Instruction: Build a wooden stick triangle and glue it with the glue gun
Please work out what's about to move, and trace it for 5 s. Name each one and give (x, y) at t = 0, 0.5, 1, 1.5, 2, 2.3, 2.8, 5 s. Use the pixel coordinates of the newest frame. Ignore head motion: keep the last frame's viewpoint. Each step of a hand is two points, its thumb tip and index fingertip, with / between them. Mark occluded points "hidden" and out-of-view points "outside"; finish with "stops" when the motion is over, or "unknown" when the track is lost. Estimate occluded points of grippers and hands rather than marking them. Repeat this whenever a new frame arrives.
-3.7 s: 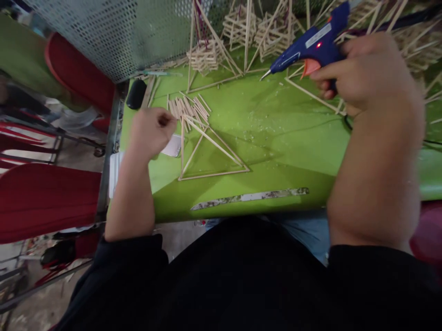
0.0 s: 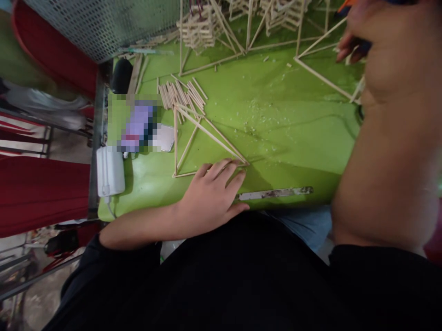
blue hot glue gun: hidden (281, 51) (224, 62) (199, 68) (192, 84) (196, 89) (197, 88) (222, 89)
left hand: (247, 202)/(243, 174) (261, 216)/(249, 214) (233, 195)/(248, 193) (237, 201)/(269, 214) (234, 201)/(270, 223) (227, 205)/(227, 191) (242, 208)/(273, 227) (257, 205)/(277, 202)

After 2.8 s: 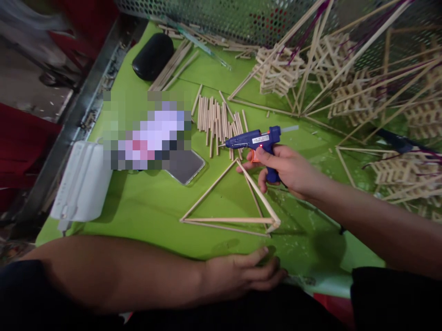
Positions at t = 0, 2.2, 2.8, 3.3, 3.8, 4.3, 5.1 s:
blue hot glue gun: (258, 140) (280, 153) (280, 154) (281, 154) (283, 154) (282, 154) (315, 221)
left hand: (237, 265)/(256, 286) (263, 282)/(283, 284) (262, 282)/(282, 285) (261, 282)/(282, 285) (262, 281)/(283, 285) (261, 281)/(282, 285) (257, 276)/(281, 279)
right hand: (247, 149)/(252, 162) (272, 160)/(289, 184) (272, 162)/(293, 185) (273, 163)/(298, 185) (275, 163)/(298, 185) (273, 163)/(290, 184) unknown

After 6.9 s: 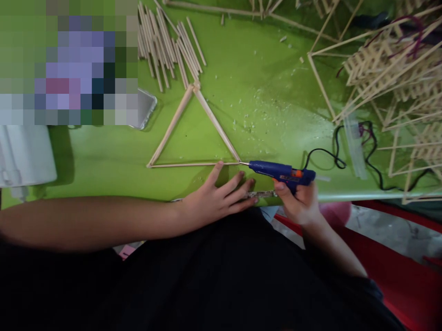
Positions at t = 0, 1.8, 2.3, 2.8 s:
blue hot glue gun: (282, 173) hidden (191, 180) (188, 181)
left hand: (232, 203)/(257, 199) (130, 187)/(125, 179) (145, 182)/(142, 167) (147, 182)/(139, 167)

